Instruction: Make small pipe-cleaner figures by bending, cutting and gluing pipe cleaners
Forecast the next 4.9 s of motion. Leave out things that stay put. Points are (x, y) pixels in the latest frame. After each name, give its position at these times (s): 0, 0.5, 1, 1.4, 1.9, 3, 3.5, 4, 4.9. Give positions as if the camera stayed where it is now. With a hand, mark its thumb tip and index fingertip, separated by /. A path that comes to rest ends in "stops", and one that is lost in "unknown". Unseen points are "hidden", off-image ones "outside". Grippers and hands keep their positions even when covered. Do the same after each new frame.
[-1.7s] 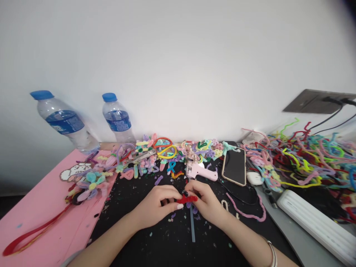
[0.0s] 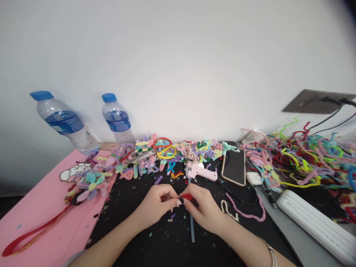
short red pipe cleaner: (186, 197) (187, 196) (183, 194) (187, 195) (188, 195) (171, 173) (171, 208) stops
purple pipe-cleaner figure: (188, 206) (188, 206) (188, 206) (188, 206) (188, 206) (186, 207) (187, 179) (180, 182) (174, 186)
left hand: (181, 201)/(176, 204) (181, 200)/(177, 208) (181, 198)/(178, 204) (184, 202)/(177, 208) (181, 200)/(177, 207) (164, 174)/(165, 174) (173, 196)/(176, 194) (176, 192)/(176, 187) (172, 185)/(166, 198)
right hand: (185, 199)/(182, 201) (186, 198)/(188, 203) (185, 195)/(185, 202) (184, 197)/(187, 205) (185, 194)/(188, 204) (194, 209)/(195, 205) (192, 183)/(189, 179) (185, 189)/(186, 187) (186, 187)/(183, 186)

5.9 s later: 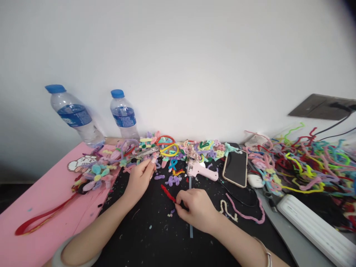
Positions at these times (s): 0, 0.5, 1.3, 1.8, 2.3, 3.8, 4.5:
short red pipe cleaner: (169, 195) (167, 201) (167, 201) (167, 203) (162, 202) (162, 209) (166, 216)
left hand: (154, 162)/(154, 173) (166, 181)/(164, 182) (163, 204)/(158, 214) (167, 201)/(158, 211) (160, 182)/(158, 183) (169, 206)/(163, 202) (156, 177)/(154, 174)
right hand: (179, 204)/(179, 204) (180, 197)/(178, 197) (182, 194)/(178, 192) (183, 192)/(179, 191) (184, 192)/(180, 191) (178, 206)/(170, 198) (176, 210)/(168, 209)

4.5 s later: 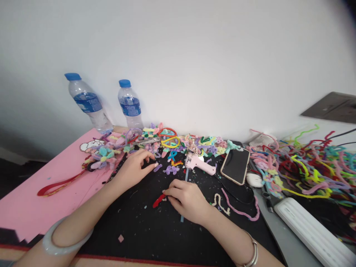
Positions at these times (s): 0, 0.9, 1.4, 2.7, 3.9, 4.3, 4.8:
short red pipe cleaner: (160, 200) (160, 198) (160, 198) (160, 198) (159, 193) (161, 189) (164, 190)
short purple pipe-cleaner piece: (158, 168) (164, 180) (163, 181) (164, 178) (169, 178) stops
left hand: (155, 164)/(153, 161) (164, 178)/(162, 181) (161, 182)/(157, 182) (160, 181)/(162, 180) (164, 186)/(163, 187) (167, 182)/(166, 177) (169, 183)/(172, 180)
right hand: (170, 196)/(163, 194) (179, 182)/(173, 181) (179, 180)/(174, 179) (173, 189)/(166, 183) (176, 182)/(172, 181) stops

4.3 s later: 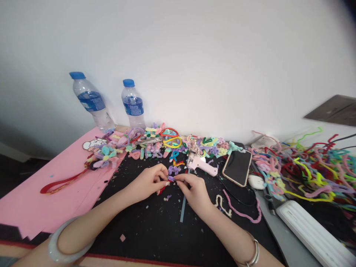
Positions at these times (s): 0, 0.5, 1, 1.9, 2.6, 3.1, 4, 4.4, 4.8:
short red pipe cleaner: (163, 189) (166, 190) (160, 169) (162, 169) (164, 170) (164, 171) (164, 171) (164, 169) (163, 167)
pink hot glue gun: (200, 164) (200, 164) (200, 164) (199, 162) (194, 173) (193, 172) (194, 171) (194, 170) (201, 161)
left hand: (169, 182)/(168, 177) (172, 183)/(174, 180) (164, 165)/(164, 162) (165, 165)/(165, 163) (166, 167)/(167, 166) (166, 168)/(168, 166) (167, 168)/(168, 167) (166, 167)/(167, 166) (165, 165)/(165, 164)
right hand: (179, 181)/(174, 179) (180, 181)/(176, 180) (182, 178)/(175, 178) (202, 168)/(203, 156) (189, 178)/(188, 174) (188, 176)/(196, 180) (189, 175)/(196, 179) (190, 174)/(196, 177) (199, 165)/(201, 156)

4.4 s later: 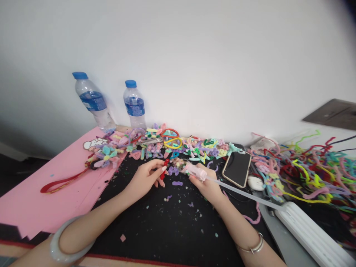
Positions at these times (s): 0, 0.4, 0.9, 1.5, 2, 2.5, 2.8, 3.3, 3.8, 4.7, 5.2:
short red pipe cleaner: (165, 169) (164, 168) (164, 167) (166, 172) (168, 185) stops
short purple pipe-cleaner piece: (177, 183) (177, 183) (177, 183) (181, 171) (177, 173) (177, 175) stops
pink hot glue gun: (194, 171) (201, 162) (202, 160) (206, 162) stops
left hand: (167, 167)/(167, 166) (166, 165)/(166, 165) (165, 165)/(165, 164) (168, 169)/(169, 168) (173, 179)/(174, 180) (174, 180)/(174, 182) (174, 180)/(174, 183) (174, 180)/(174, 181) (175, 182)/(174, 185) stops
right hand: (190, 175)/(196, 178) (200, 166)/(201, 157) (202, 166)/(202, 154) (188, 174)/(186, 175) (187, 176)/(182, 175) (185, 177)/(183, 177) (185, 177)/(183, 177) (184, 177)/(183, 174) (185, 178)/(182, 183) stops

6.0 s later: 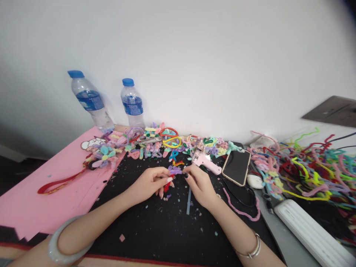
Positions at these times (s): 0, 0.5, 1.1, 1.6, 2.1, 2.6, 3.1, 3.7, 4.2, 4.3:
short red pipe cleaner: (168, 184) (164, 169) (162, 164) (140, 144) (137, 143) (159, 160) (159, 159) (158, 155) (161, 159) (162, 159)
short purple pipe-cleaner piece: (175, 172) (165, 158) (157, 155) (131, 135) (127, 134) (150, 151) (149, 153) (151, 152) hidden hidden
red and yellow handled scissors: (161, 139) (161, 139) (161, 139) (161, 139) (161, 139) (162, 138) (173, 128) (185, 171) (183, 174) (184, 174)
left hand: (173, 179)/(173, 181) (165, 165)/(164, 167) (162, 161)/(161, 161) (138, 143)/(136, 141) (135, 141)/(133, 139) (157, 156)/(155, 156) (157, 157)/(155, 153) (155, 155)/(151, 153) (158, 159)/(155, 156) (159, 159)/(156, 156)
right hand: (187, 174)/(183, 175) (198, 167)/(194, 164) (180, 188)/(182, 196) (190, 179)/(197, 190) (189, 171)/(185, 169) (172, 141)/(166, 134) (177, 139)/(179, 134) (187, 179)/(192, 174) (184, 182)/(190, 182) (184, 182)/(192, 183)

